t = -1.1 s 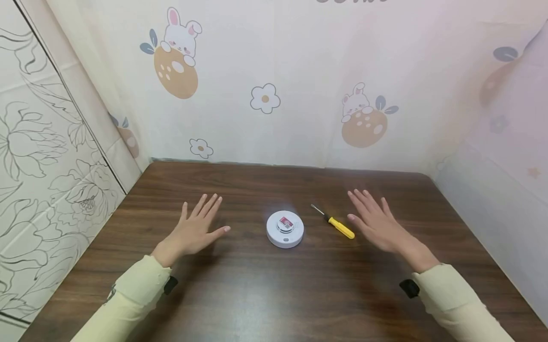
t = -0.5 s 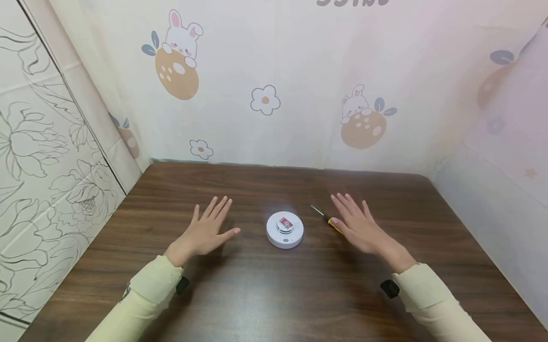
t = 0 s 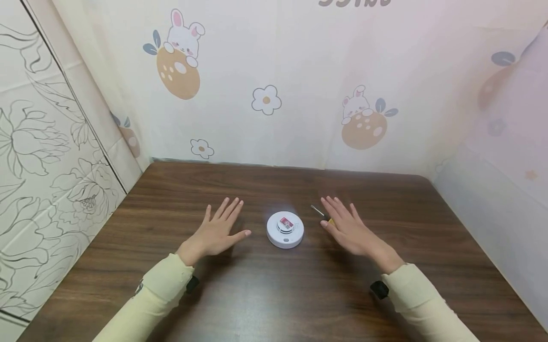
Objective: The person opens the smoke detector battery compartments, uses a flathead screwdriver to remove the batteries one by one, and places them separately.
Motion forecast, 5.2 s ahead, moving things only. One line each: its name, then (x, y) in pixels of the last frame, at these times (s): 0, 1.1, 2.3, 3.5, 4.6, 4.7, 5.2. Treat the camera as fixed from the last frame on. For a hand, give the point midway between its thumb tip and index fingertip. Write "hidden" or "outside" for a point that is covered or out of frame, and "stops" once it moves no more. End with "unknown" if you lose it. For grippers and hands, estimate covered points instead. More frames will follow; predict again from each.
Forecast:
right hand: (330, 211) (305, 220) (301, 230) (302, 231) (303, 222) stops

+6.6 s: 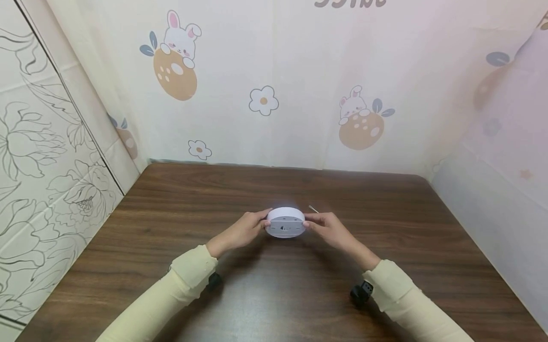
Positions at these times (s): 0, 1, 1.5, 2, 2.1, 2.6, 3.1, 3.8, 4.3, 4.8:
left hand: (281, 217) (280, 217) (279, 219) (278, 226) (278, 227) (278, 231) (278, 231) (277, 227) (285, 232) (284, 233)
right hand: (310, 221) (311, 222) (310, 223) (310, 225) (309, 226) (308, 230) (308, 231) (308, 230) (301, 229) (301, 231)

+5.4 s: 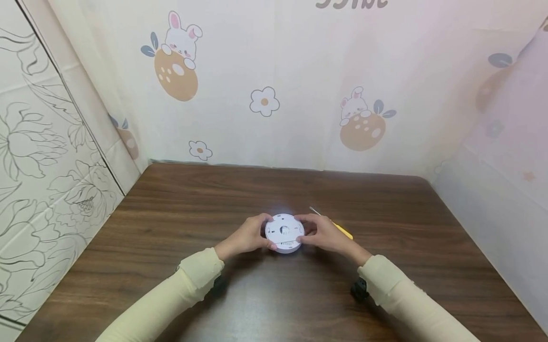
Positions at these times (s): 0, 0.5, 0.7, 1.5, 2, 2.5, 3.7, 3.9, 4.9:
white mounting plate cover: (284, 230) (285, 231) (285, 230) (284, 230) (284, 230) (285, 230) (286, 228) (287, 225) (290, 198)
right hand: (303, 230) (302, 230) (302, 230) (294, 227) (293, 230) (293, 228) (298, 219) (299, 217) (306, 193)

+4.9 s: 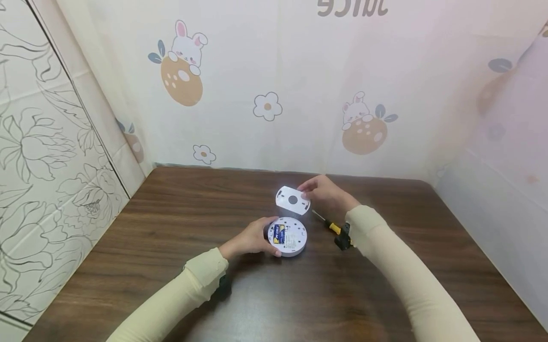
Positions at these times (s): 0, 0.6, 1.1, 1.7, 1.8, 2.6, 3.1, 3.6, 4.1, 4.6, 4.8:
white mounting plate cover: (293, 200) (300, 196) (305, 195) (304, 197) stops
right hand: (308, 196) (317, 192) (323, 193) (322, 195) (323, 196) (323, 198) (324, 199) (325, 196) (330, 202) (336, 213) (339, 221)

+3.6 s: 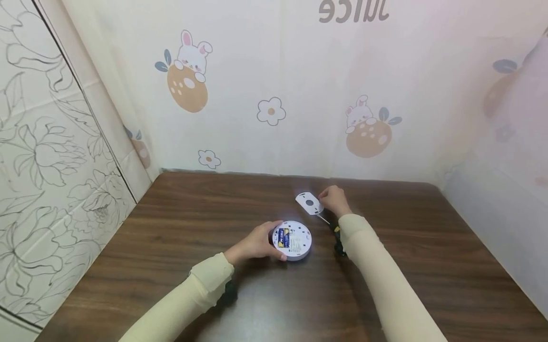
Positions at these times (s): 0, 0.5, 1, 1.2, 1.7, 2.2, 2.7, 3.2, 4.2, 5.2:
yellow-handled screwdriver: (336, 229) (336, 229) (336, 229) (336, 229) (337, 231) (338, 232) (339, 231) (337, 232) (324, 238) (311, 235)
left hand: (293, 239) (293, 240) (292, 240) (292, 239) (290, 239) (288, 239) (283, 241) (284, 229) (285, 237) (285, 241)
right hand: (330, 200) (334, 205) (340, 216) (343, 224) (348, 235) (350, 236) (351, 236) (348, 236) (334, 242) (325, 236)

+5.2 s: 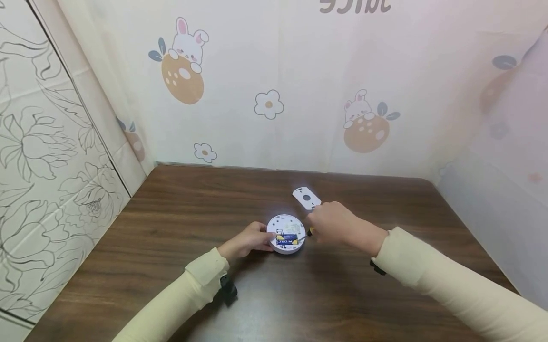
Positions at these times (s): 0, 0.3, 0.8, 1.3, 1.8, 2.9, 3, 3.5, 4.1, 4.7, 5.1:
yellow-handled screwdriver: (312, 231) (319, 230) (325, 233) (326, 238) (327, 240) stops
right hand: (323, 232) (328, 234) (332, 238) (333, 242) stops

